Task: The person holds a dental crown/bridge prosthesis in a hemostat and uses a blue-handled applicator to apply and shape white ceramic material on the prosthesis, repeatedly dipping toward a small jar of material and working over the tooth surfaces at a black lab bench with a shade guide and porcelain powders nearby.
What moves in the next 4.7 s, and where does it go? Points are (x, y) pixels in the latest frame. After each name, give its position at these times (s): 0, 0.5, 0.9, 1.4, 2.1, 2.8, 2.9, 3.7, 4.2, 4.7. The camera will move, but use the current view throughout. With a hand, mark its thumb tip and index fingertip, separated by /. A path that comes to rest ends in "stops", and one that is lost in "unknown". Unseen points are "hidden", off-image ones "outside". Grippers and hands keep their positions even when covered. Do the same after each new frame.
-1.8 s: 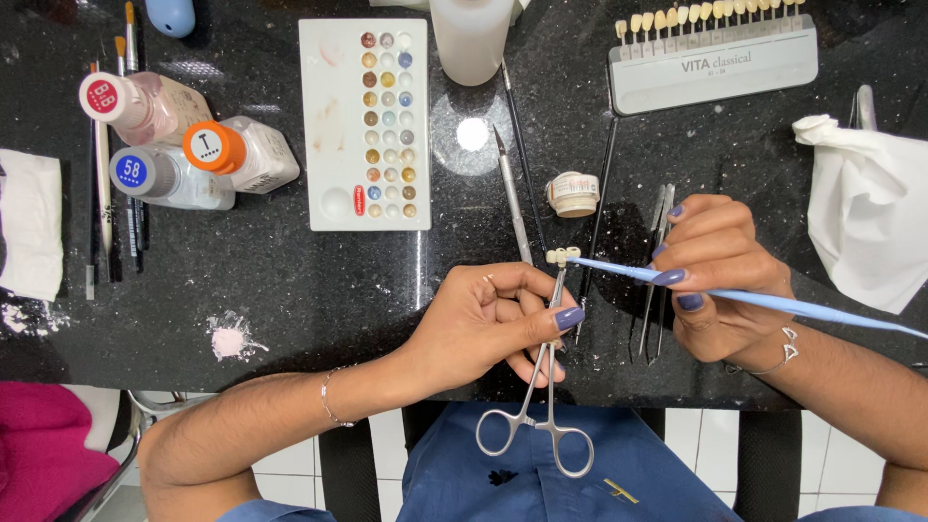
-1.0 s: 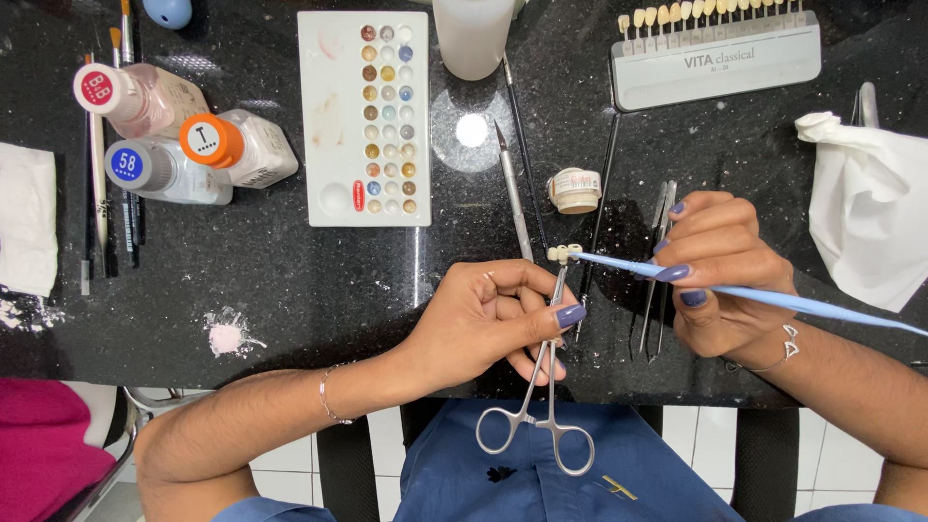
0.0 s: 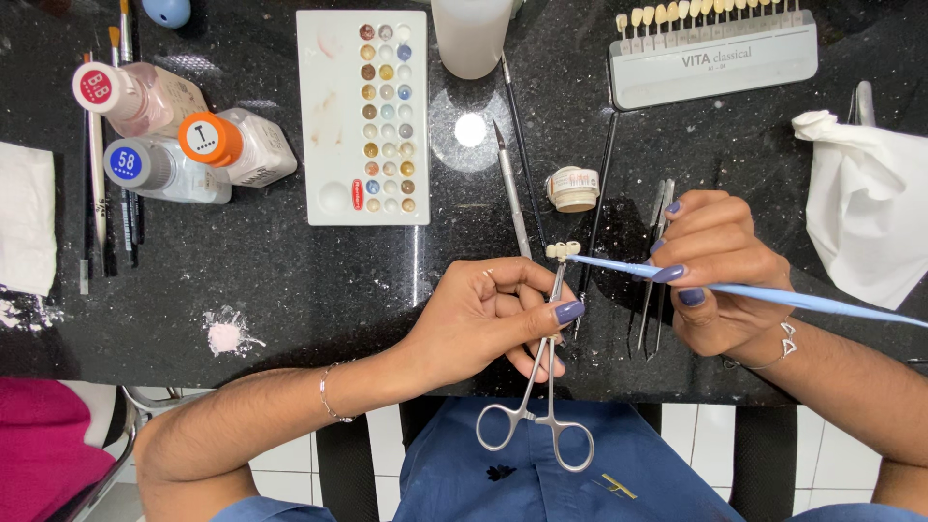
right hand: (676, 290)/(682, 274) (674, 291)/(683, 272) (679, 292)/(682, 272) (676, 291)/(683, 271) (678, 289)/(683, 273) (685, 290)/(689, 267) (686, 290)/(688, 270) (691, 288)/(696, 268) stops

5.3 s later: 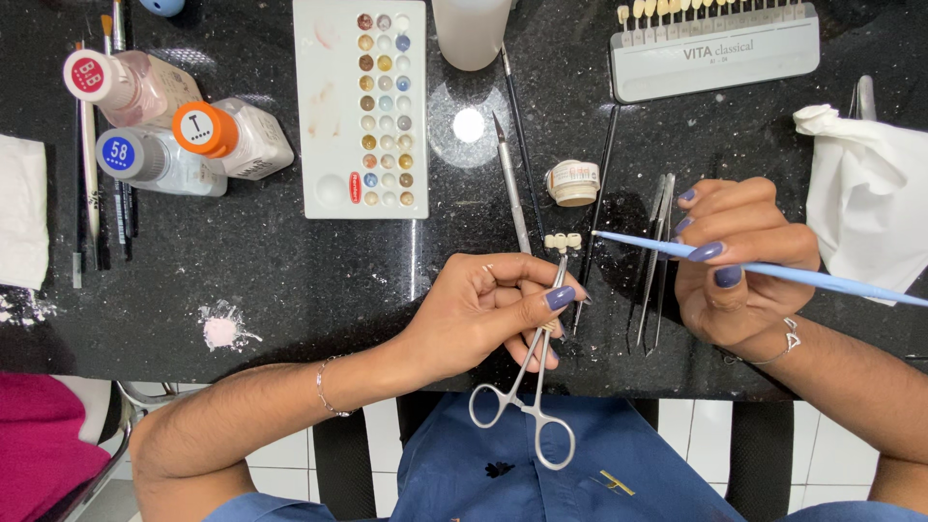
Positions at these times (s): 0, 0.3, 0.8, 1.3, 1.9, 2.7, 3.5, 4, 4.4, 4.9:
steel hemostat forceps: (542, 339) (540, 333) (538, 335) (539, 336) (539, 336) (539, 335) (542, 332) (547, 325) (550, 331) (529, 287)
blue-handled applicator: (763, 268) (756, 272) (755, 270) (757, 272) (756, 276) (757, 272) (734, 302) (741, 301) (708, 362) (751, 289)
white ceramic dental bridge: (563, 241) (566, 237) (564, 237) (565, 239) (566, 240) (565, 239) (568, 244) (578, 248) (586, 265) (527, 188)
left hand: (555, 298)/(575, 292) (554, 294)/(576, 291) (553, 293)/(575, 292) (556, 295)/(572, 293) (555, 296)/(571, 293) (555, 295)/(571, 291) (557, 299)/(576, 289) (560, 297)/(580, 285) (567, 312)/(584, 294) (532, 250)/(549, 232)
right hand: (718, 272)/(719, 251) (705, 276)/(705, 254) (703, 272)/(699, 254) (701, 274)/(698, 255) (704, 278)/(703, 259) (706, 272)/(705, 256) (721, 308)/(743, 285) (700, 316)/(733, 316) (668, 345)/(698, 362) (685, 261)/(683, 252)

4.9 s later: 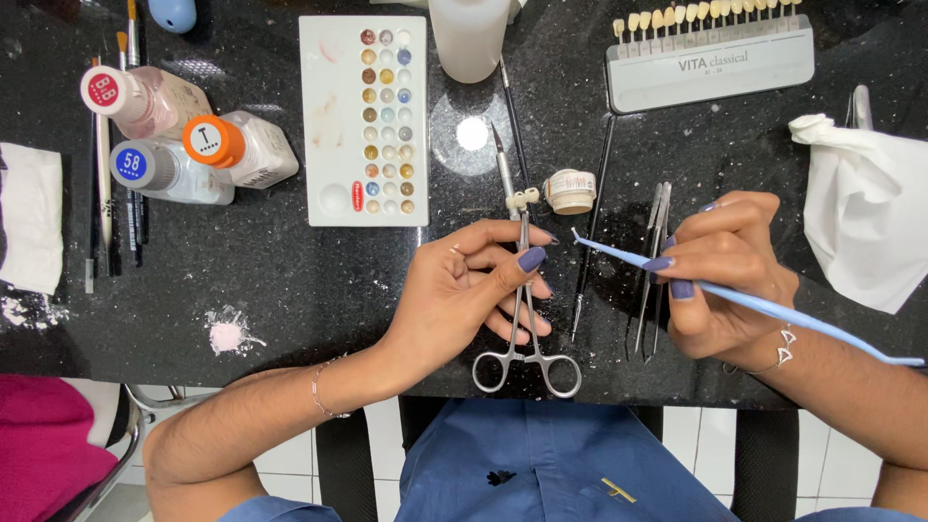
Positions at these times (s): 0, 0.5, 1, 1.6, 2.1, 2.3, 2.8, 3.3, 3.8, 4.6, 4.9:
steel hemostat forceps: (525, 296) (533, 290) (535, 291) (531, 295) (538, 315) (541, 323) stops
blue-handled applicator: (742, 299) (723, 304) (721, 255) (704, 235) (730, 274) (723, 272) (727, 263) (718, 267) stops
white ceramic dental bridge: (522, 199) (529, 197) (523, 202) (523, 206) (543, 218) (552, 224) (560, 225) stops
left hand: (527, 259)/(545, 241) (532, 267)/(551, 234) (532, 270)/(550, 246) (530, 272)/(548, 253) (540, 288)/(557, 269) (543, 293)/(565, 276) stops
right hand: (678, 270)/(676, 261) (665, 275)/(659, 266) (662, 237)/(650, 234) (653, 230)/(641, 223) (704, 269)/(720, 251) (687, 278)/(701, 253) (688, 252)/(692, 242) (674, 257)/(677, 248) stops

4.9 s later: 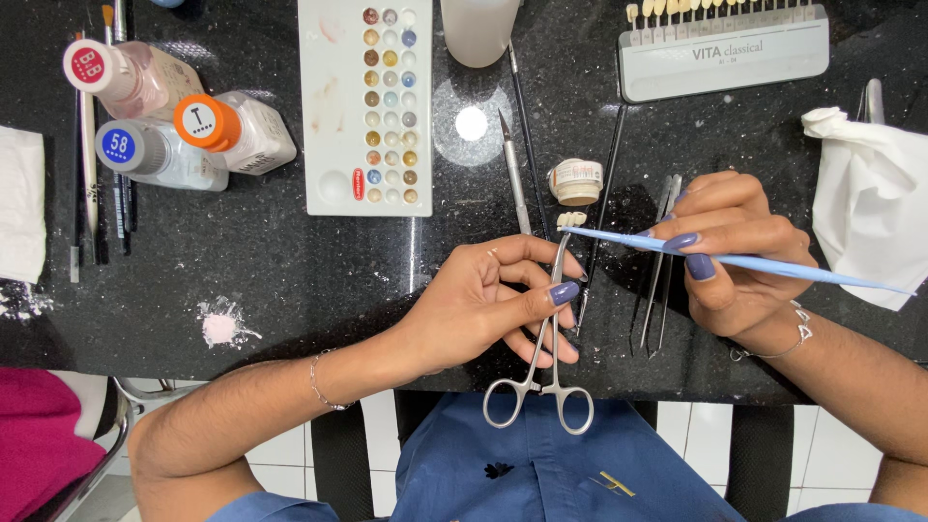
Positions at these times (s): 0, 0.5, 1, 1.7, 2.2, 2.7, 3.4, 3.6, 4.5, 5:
steel hemostat forceps: (550, 322) (551, 323) (556, 346) (554, 347) (555, 339) (548, 318) stops
blue-handled applicator: (737, 261) (739, 261) (733, 275) (728, 266) (729, 255) (751, 244) (748, 227) (745, 223) (749, 237) (747, 241)
white ceramic dental bridge: (571, 220) (563, 223) (563, 241) (565, 240) (569, 231) (561, 218) stops
left hand: (556, 292)/(576, 272) (553, 297)/(573, 275) (561, 313)/(581, 298) (561, 310)/(579, 300) (561, 305)/(581, 289) (553, 278)/(566, 274) (549, 275)/(569, 278) stops
right hand: (689, 246)/(694, 237) (692, 251)/(695, 241) (693, 278)/(700, 258) (686, 271)/(688, 251) (699, 250)/(707, 234) (711, 238)/(721, 229) (690, 237)/(688, 216) (684, 236)/(682, 214) (683, 239)/(677, 223) (692, 244)/(690, 227)

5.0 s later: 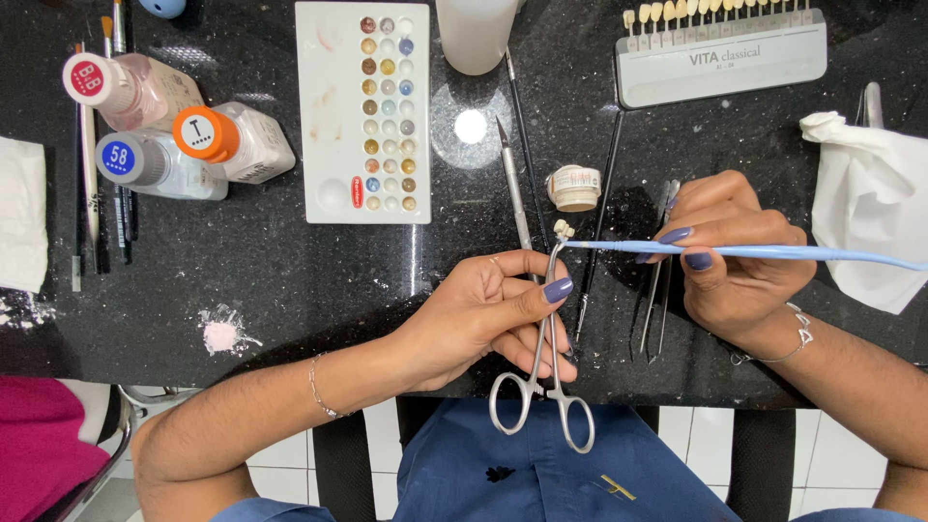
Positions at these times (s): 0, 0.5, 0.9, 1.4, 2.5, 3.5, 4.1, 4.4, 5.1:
blue-handled applicator: (745, 251) (744, 252) (732, 251) (726, 239) (741, 232) (741, 230) (743, 229) (741, 227) (749, 227)
right hand: (690, 253)/(689, 236) (696, 255)/(694, 237) (677, 244)/(676, 238) (687, 239)/(699, 223) (703, 232)/(696, 222) (705, 232)/(696, 222) (713, 231)/(703, 221) (713, 231)/(703, 222) (723, 230)/(712, 219)

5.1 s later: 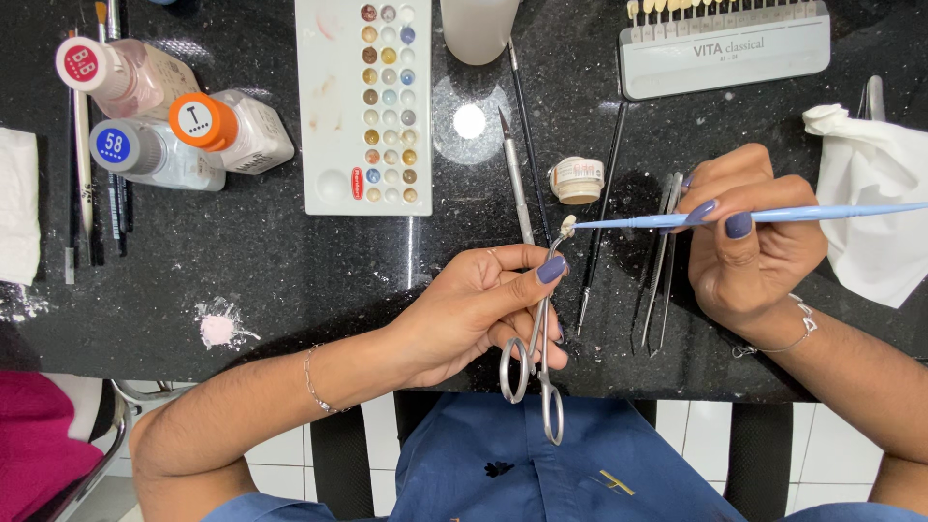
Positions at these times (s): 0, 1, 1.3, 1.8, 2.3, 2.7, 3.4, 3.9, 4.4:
steel hemostat forceps: (541, 319) (545, 319) (545, 319) (544, 318) (543, 348) (538, 354) (535, 418) (538, 410) (546, 409)
blue-handled applicator: (754, 216) (763, 219) (749, 205) (755, 200) (766, 195) (767, 209) (761, 234) (766, 230) (759, 311)
white ceramic dental bridge: (568, 225) (555, 217) (553, 217) (552, 214) (576, 221) (575, 242) (599, 311) (577, 303) (576, 312)
left hand: (543, 266)/(562, 282) (544, 275)/(574, 269) (542, 275)/(573, 269) (541, 271)/(571, 271) (547, 297)/(589, 309) (540, 307)/(580, 337) (554, 385)/(550, 420) (548, 383)/(529, 408) (553, 394)/(528, 426)
right hand: (727, 219)/(716, 209) (768, 226)/(758, 209) (726, 209)/(723, 200) (746, 202)/(745, 184) (764, 193)/(753, 189) (755, 208)/(739, 196) (749, 239)/(711, 226) (790, 235)/(776, 216) (823, 310)/(781, 295)

